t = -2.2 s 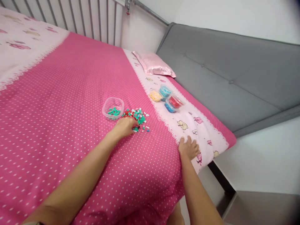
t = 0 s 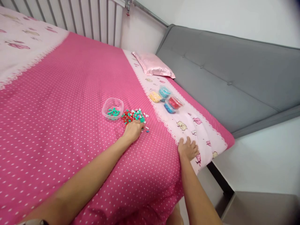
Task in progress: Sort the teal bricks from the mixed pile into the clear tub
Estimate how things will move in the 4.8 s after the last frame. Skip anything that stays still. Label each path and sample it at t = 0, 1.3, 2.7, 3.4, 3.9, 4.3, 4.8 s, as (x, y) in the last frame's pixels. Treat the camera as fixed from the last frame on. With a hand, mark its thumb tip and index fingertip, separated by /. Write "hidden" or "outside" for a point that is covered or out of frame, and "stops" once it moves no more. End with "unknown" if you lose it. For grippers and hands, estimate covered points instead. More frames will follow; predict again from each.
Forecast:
handful of teal bricks: hidden hidden hidden hidden (132, 119) (125, 121) hidden
left hand: (142, 128)/(144, 130) (134, 129)/(138, 129) (128, 130)/(133, 128) (133, 127)/(132, 126) (135, 117)/(135, 114) (135, 113)/(135, 116) (128, 130)/(133, 128)

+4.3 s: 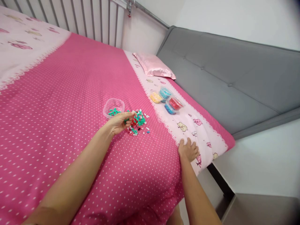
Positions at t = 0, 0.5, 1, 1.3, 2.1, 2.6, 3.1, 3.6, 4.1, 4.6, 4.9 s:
left hand: (136, 114)/(136, 117) (129, 130)/(134, 128) (131, 130)/(135, 129) (138, 123)/(137, 123) (135, 115)/(136, 117) (133, 131)/(138, 130) (133, 132)/(136, 132) (141, 121)/(138, 123) (137, 116)/(138, 123) (130, 134)/(137, 134) (132, 133)/(135, 133)

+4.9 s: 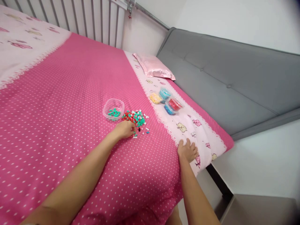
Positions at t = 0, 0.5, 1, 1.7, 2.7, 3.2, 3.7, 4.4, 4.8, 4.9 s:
handful of teal bricks: (129, 124) (129, 124) (128, 124) hidden (123, 118) (118, 114) (107, 111) (107, 106) (113, 113) (113, 113)
left hand: (131, 134)/(135, 134) (139, 121)/(136, 121) (136, 116)/(136, 121) (137, 137)/(135, 137) (130, 114)/(128, 112) (120, 106)/(120, 103) (102, 104)/(106, 102) (95, 94)/(104, 93) (96, 93)/(104, 90) (99, 92)/(107, 88)

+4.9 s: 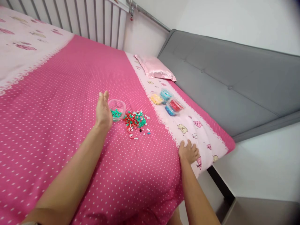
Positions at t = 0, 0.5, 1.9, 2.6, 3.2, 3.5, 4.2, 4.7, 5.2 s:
left hand: (101, 93)/(109, 89) (142, 130)/(143, 121) (139, 130)/(138, 118) (138, 135)/(138, 122) (138, 135)/(138, 122) (138, 135)/(138, 123) (143, 132)/(144, 120) (141, 139)/(143, 127) (145, 138)/(144, 126)

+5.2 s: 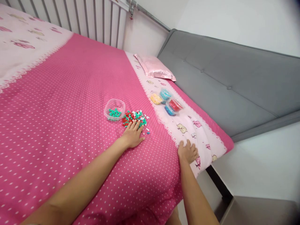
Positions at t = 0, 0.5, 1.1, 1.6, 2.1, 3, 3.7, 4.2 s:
left hand: (144, 138)/(143, 126) (146, 146)/(147, 132) unknown

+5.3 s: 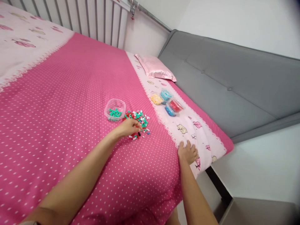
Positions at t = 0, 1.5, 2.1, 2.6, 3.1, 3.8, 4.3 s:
left hand: (139, 130)/(141, 131) (140, 124)/(133, 127) (132, 114)/(136, 118) (129, 121)/(129, 122) unknown

